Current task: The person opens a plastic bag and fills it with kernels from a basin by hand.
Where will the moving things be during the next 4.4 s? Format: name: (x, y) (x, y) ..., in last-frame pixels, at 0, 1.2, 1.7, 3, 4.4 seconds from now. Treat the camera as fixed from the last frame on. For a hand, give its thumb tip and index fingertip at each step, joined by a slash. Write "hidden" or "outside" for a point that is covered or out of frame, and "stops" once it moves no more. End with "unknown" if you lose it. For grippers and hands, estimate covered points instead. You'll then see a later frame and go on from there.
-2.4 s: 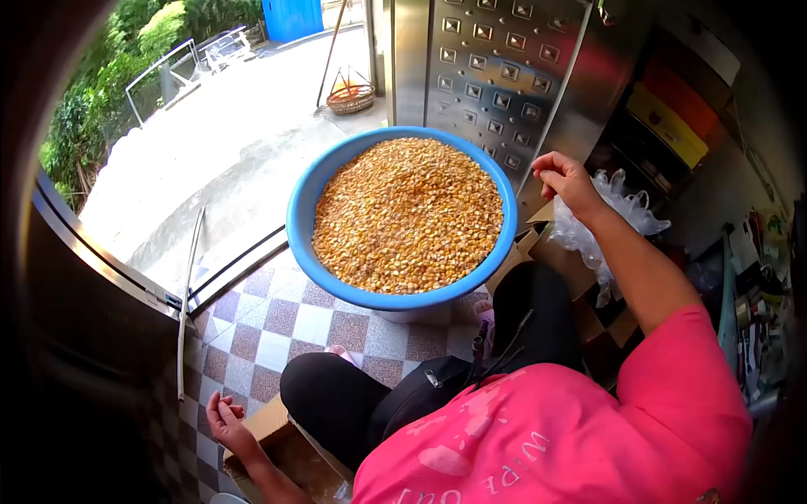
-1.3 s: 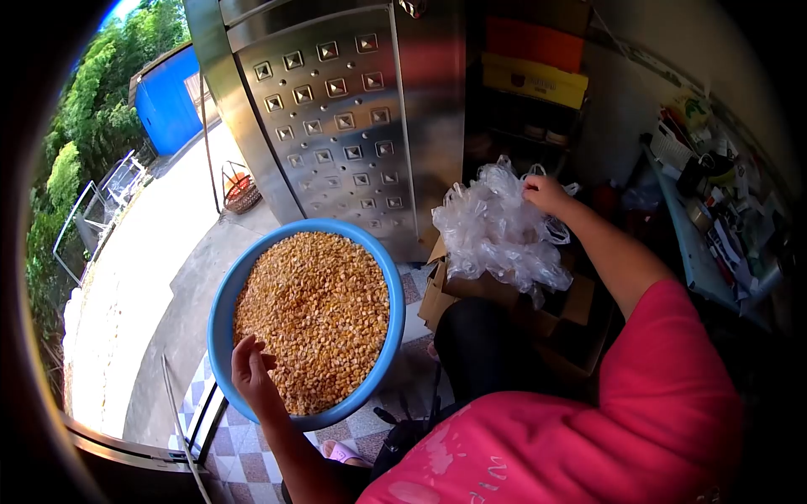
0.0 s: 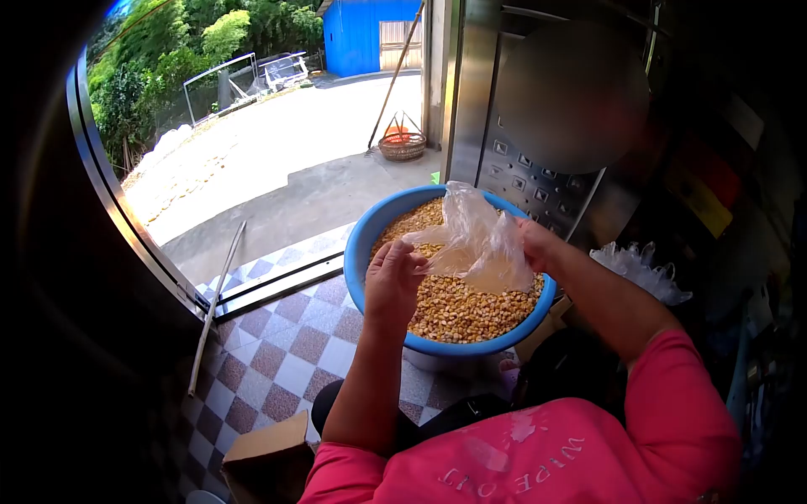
clear plastic bag: (474, 242) (458, 250) (438, 269) (420, 238) (410, 232)
left hand: (397, 244)/(408, 243) (386, 240)/(384, 231) (399, 250)/(400, 243) (379, 248)/(373, 256) (380, 246)/(378, 235)
right hand: (495, 227)/(487, 225) (544, 238)/(533, 238) (482, 259)/(466, 252) (464, 210)/(449, 201) (443, 259)/(449, 255)

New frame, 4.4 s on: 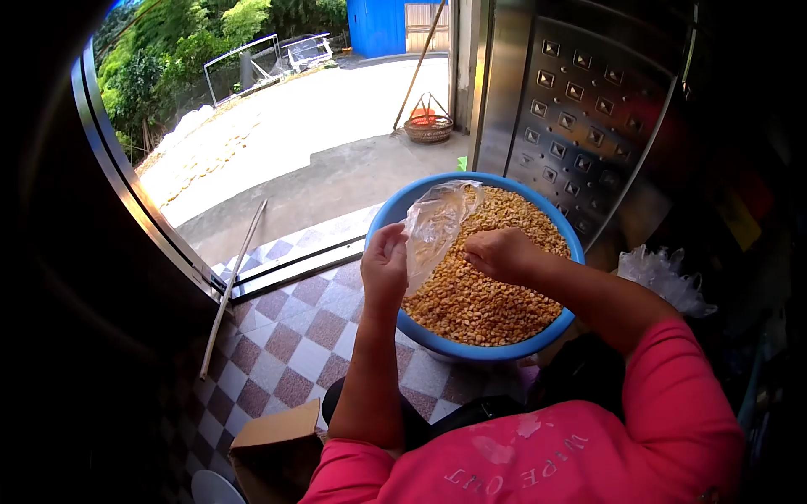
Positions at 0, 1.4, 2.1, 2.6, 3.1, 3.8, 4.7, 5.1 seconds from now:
clear plastic bag: (436, 227) (444, 232) (441, 243) (442, 248) (445, 247) (439, 252) (442, 244) (442, 245)
left hand: (403, 241)/(402, 229) (427, 258)/(417, 243) (403, 247)/(414, 246) (392, 251)/(400, 240) (402, 250)/(403, 237) (412, 255)/(412, 241) (409, 251)/(408, 237) (407, 251)/(406, 236)
right hand: (470, 257)/(477, 252) (481, 221)/(491, 236) (432, 257)/(438, 250) (496, 242)/(503, 237) (485, 253)/(492, 254) (447, 217)/(439, 220) (483, 248)/(475, 247) (474, 298)/(481, 290)

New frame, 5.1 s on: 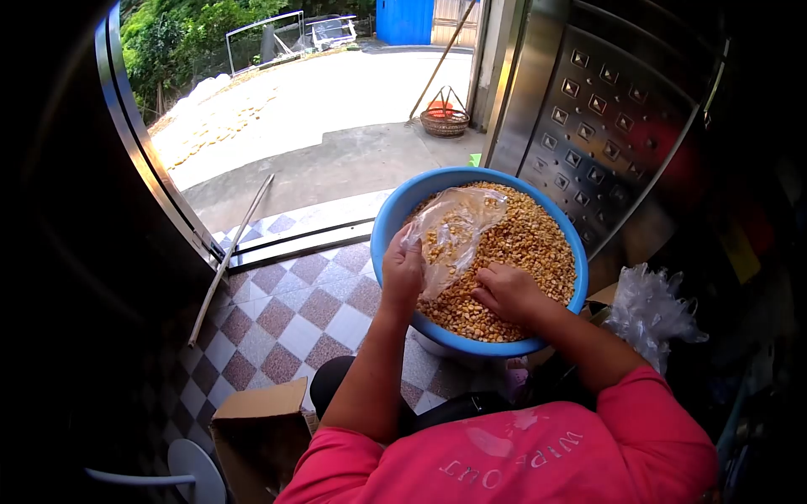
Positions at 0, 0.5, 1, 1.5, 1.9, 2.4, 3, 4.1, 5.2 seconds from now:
right hand: (477, 292)/(485, 285) (491, 241)/(488, 252) (468, 208)/(455, 215) (452, 244)/(446, 231) (451, 272)/(443, 258) (454, 273)/(442, 267) (490, 248)/(484, 244) (468, 204)/(454, 212) (502, 227)/(503, 224)

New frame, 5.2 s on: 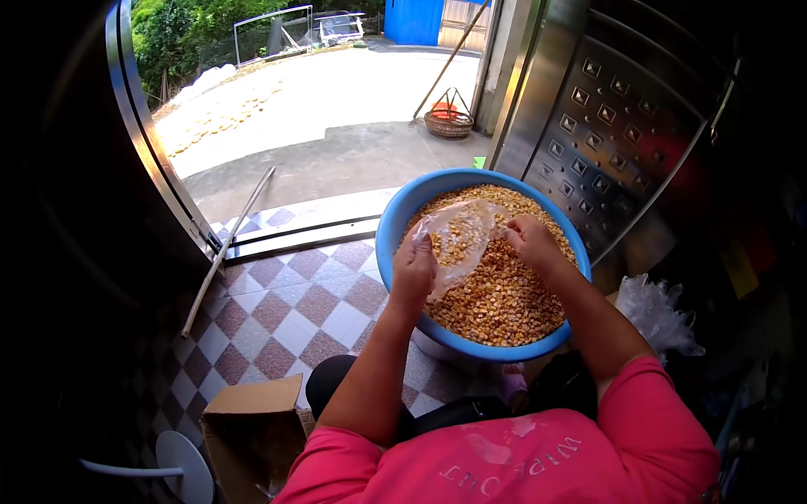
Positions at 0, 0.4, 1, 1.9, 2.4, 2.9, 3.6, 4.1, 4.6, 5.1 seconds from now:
left hand: (426, 233)/(431, 221) (425, 231)/(430, 219) (425, 232)/(432, 221) (426, 231)/(435, 222) (425, 231)/(435, 224) (428, 233)/(436, 222) (429, 232)/(436, 220) (428, 232)/(434, 221) (428, 233)/(435, 223) (433, 237)/(443, 243)
right hand: (510, 231)/(511, 228) (491, 264)/(500, 257) (496, 221)/(493, 230) (476, 210)/(467, 210) (466, 275)/(459, 263) (471, 259)/(473, 257) (491, 236)/(481, 225) (511, 253)/(508, 250) (508, 281)/(519, 281) (482, 228)/(480, 238)

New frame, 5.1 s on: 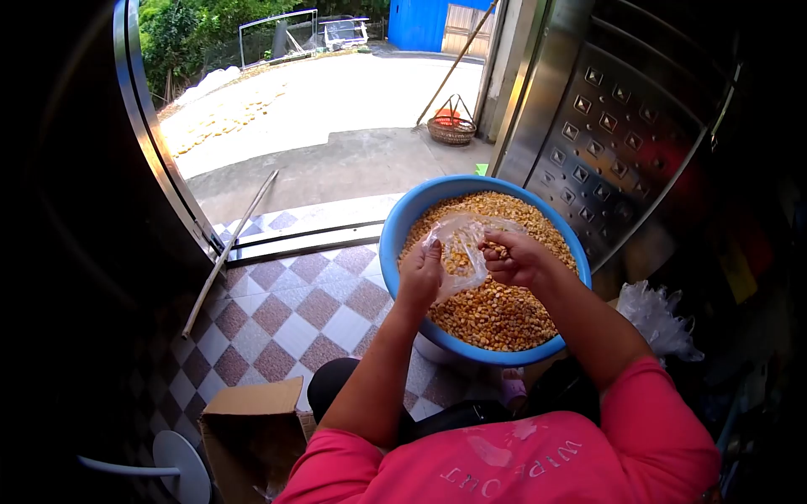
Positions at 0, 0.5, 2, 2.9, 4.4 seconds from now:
right hand: (485, 234)/(482, 244) (461, 216)/(450, 215) (514, 253)/(515, 263) (466, 230)/(456, 229) (481, 231)/(472, 239)

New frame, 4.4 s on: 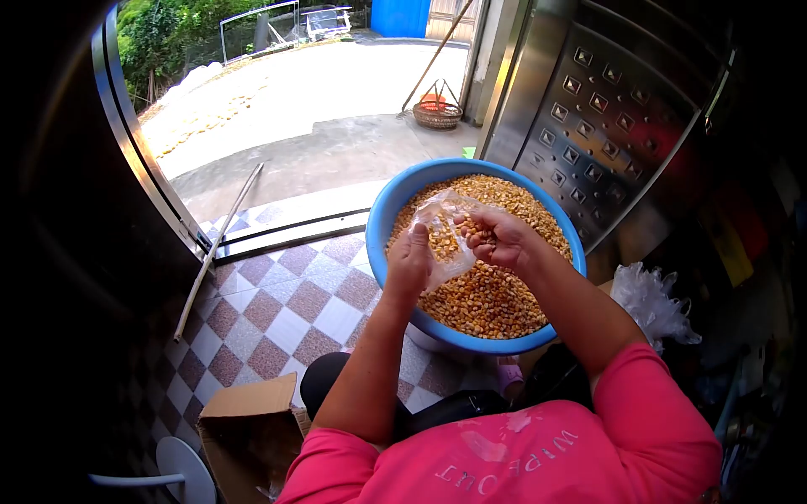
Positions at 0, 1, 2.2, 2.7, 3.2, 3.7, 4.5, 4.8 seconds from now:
right hand: (471, 215)/(461, 224) (495, 245)/(496, 251) (459, 209)/(451, 212) (464, 211)/(458, 209) (495, 278)/(504, 271) (500, 267)/(506, 269) (467, 204)/(453, 208) (472, 228)/(462, 219)

